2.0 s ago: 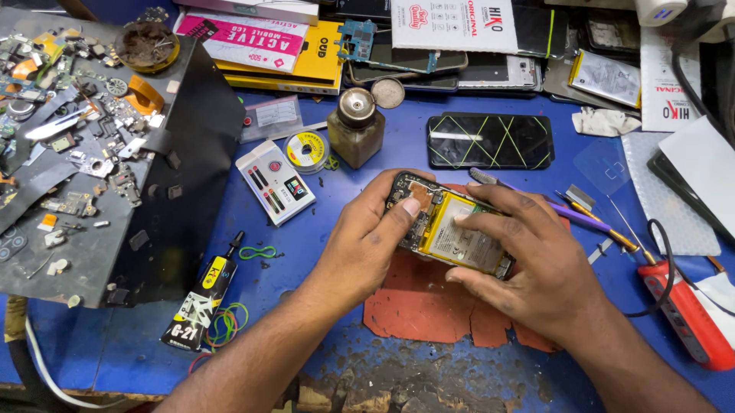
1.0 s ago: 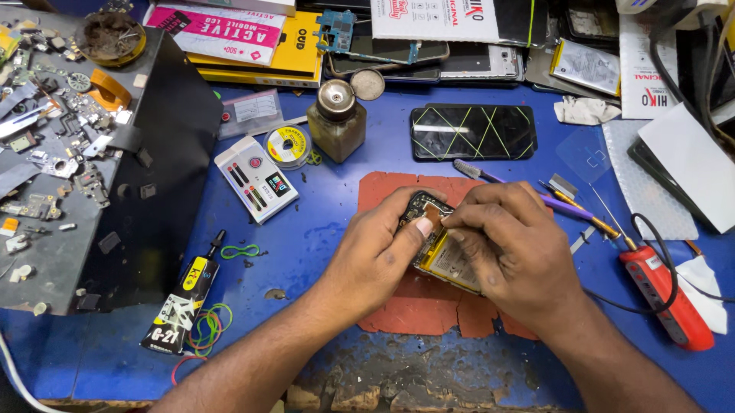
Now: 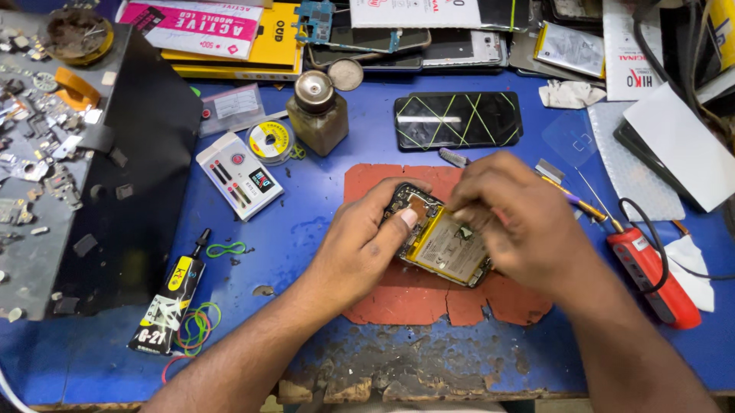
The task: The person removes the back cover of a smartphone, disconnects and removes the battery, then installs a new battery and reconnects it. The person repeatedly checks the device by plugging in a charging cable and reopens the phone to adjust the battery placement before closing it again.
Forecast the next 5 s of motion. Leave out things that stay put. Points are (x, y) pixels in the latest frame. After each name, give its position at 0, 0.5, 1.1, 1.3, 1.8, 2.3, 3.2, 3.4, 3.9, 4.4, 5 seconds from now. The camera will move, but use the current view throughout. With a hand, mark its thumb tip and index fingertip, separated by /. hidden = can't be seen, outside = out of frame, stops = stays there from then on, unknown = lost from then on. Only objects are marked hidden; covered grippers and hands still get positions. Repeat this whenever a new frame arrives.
black smartphone with open back: (439, 235) (431, 238) (422, 222) stops
yellow-edged phone battery: (451, 245) (440, 253) (436, 229) (430, 231) (426, 228) (428, 231) (427, 230) (429, 232) (431, 231) (425, 229) (430, 231)
left hand: (409, 214)/(421, 196) (411, 216)/(424, 191) (390, 198)/(398, 193) (387, 197)/(395, 194) (384, 195)/(391, 190) stops
right hand: (470, 216)/(457, 202) (451, 232)/(431, 207) (455, 233)/(457, 185) (451, 229)/(451, 189) (447, 219)/(447, 188) (452, 225)/(446, 191) (446, 217)/(447, 197) (448, 212)/(447, 197) (449, 229)/(457, 212) (447, 224)/(456, 208) (450, 220)/(451, 203)

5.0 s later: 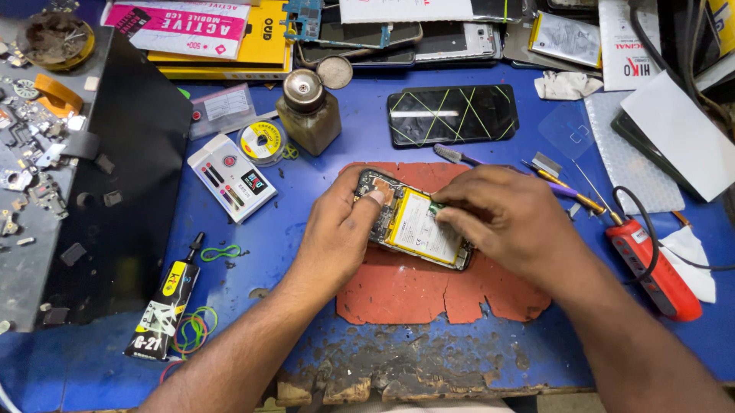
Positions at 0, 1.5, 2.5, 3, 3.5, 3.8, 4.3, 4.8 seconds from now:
black smartphone with open back: (413, 219) (409, 220) (393, 223) (392, 203) (381, 214) (381, 217) (420, 250) (422, 257)
yellow-edged phone battery: (426, 228) (420, 230) (398, 241) (398, 255) (494, 185) (480, 212) stops
left hand: (379, 190)/(384, 187) (378, 192)/(388, 186) (352, 180)/(418, 175) (340, 178)/(412, 158) (324, 165)/(404, 146) (323, 164)/(404, 148) (384, 194)/(443, 194) (400, 203)/(456, 217)
right hand: (446, 216)/(446, 199) (431, 227)/(439, 194) (424, 238)/(439, 237) (443, 267)/(456, 273) (517, 165)/(529, 153) (484, 190)/(484, 170) (434, 239)/(439, 222) (430, 247)/(432, 225)

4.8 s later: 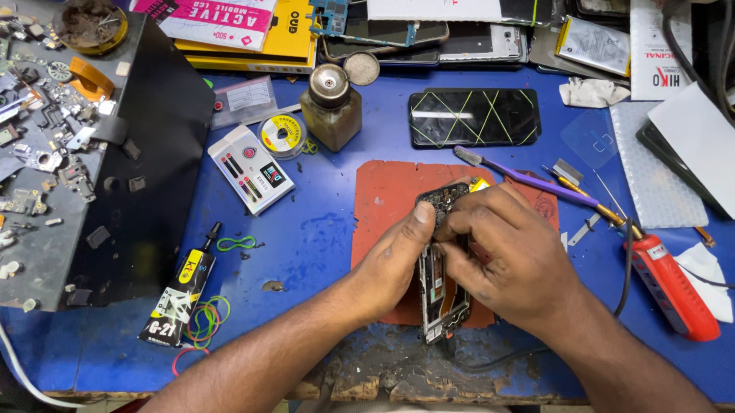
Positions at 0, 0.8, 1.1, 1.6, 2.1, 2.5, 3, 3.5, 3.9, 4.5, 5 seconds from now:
black smartphone with open back: (439, 259) (430, 248) (426, 244) (408, 228) (419, 236) (420, 245) (432, 259) (433, 253) (429, 255) (424, 245) (426, 246)
left hand: (421, 205)/(474, 221) (390, 187)/(455, 195) (381, 180)/(457, 191) (348, 156)/(433, 141) (368, 164)/(445, 174) (417, 202)/(448, 189) (430, 225)/(452, 188) (427, 212)/(456, 190) (409, 191)/(453, 192) (388, 178)/(431, 151) (386, 178)/(429, 153)
right hand: (447, 250)/(451, 228) (443, 263)/(451, 245) (447, 279)/(474, 268) (440, 290)/(423, 281) (550, 216)/(564, 214) outside outside outside (504, 229)/(504, 212) (444, 235)/(427, 209) (439, 239)/(419, 211)

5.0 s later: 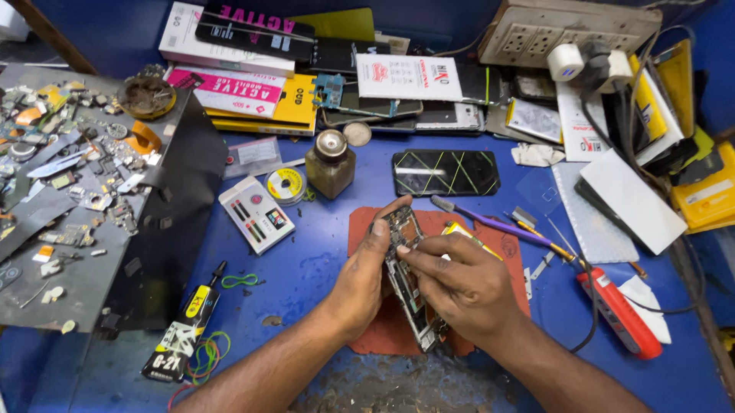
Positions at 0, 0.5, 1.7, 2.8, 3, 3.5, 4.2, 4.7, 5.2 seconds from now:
black smartphone with open back: (411, 278) (405, 282) (404, 266) (406, 290) (407, 314) stops
yellow-edged phone battery: (462, 234) (462, 234) (460, 251) (459, 271) (445, 285) (443, 293) stops
left hand: (376, 222)/(409, 203) (364, 228)/(396, 210) (362, 214)/(390, 195) (395, 239)/(389, 223) (408, 254)/(406, 250) (412, 256)/(403, 254) (415, 259)/(406, 256) (409, 255)/(410, 259) (411, 260)/(409, 262)
right hand: (421, 274)/(404, 249) (414, 282)/(394, 257) (457, 279)/(471, 219) (456, 263)/(442, 247) (439, 280)/(426, 262) (436, 284)/(418, 271) (437, 282)/(419, 267) (441, 284)/(425, 268) (439, 288)/(424, 272)

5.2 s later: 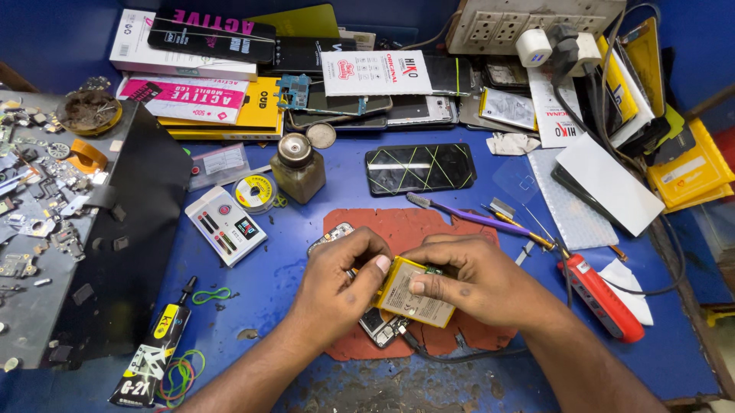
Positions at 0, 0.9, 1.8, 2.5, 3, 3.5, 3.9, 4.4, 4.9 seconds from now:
black smartphone with open back: (377, 321) (377, 321) (391, 284) (387, 279) stops
yellow-edged phone battery: (418, 293) (393, 264) (448, 225) (411, 284) stops
left hand: (382, 261)/(381, 262) (362, 234)/(362, 243) (358, 305)/(374, 227) (349, 309)/(366, 249) (351, 312)/(365, 255) (350, 311)/(370, 261) (356, 309)/(368, 271) stops
right hand: (414, 286)/(399, 271) (400, 308)/(397, 245) (449, 272)/(456, 217) (423, 325)/(401, 274) (418, 328)/(399, 274) (414, 330)/(396, 274) (415, 331)/(398, 275) (416, 330)/(399, 272) (416, 332)/(396, 280)

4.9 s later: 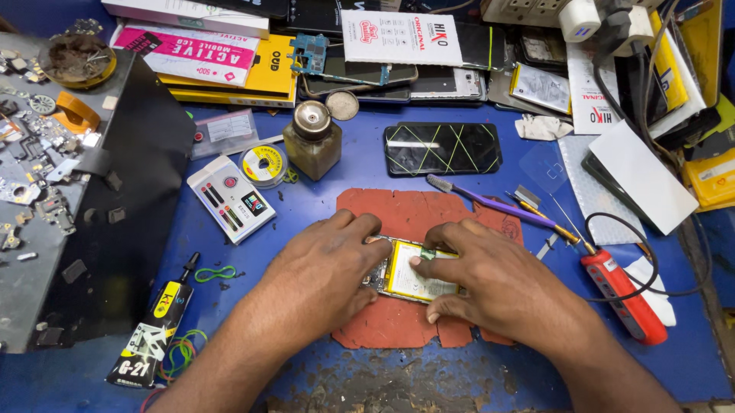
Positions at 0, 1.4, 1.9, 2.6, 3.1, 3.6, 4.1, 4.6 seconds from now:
black smartphone with open back: (404, 271) (452, 196) (500, 158) (418, 168) (405, 153) (401, 152) (398, 154) (350, 129)
black charging cable: (645, 242) (645, 242) (645, 242) (645, 242) (593, 234) (592, 238) (596, 239) (602, 234)
left hand: (370, 298)/(383, 256) (344, 193)/(360, 161) (441, 200)/(436, 181) (428, 210)/(431, 188) (423, 202)/(423, 178) (430, 212)/(419, 178) (428, 212)/(416, 183) (398, 180)/(376, 144)
right hand: (431, 323)/(411, 267) (470, 224)/(468, 205) (502, 189)/(501, 160) (487, 186)/(482, 172) (442, 233)/(440, 231) (442, 229)/(435, 230) (442, 231)/(435, 230) (461, 217)/(443, 210)

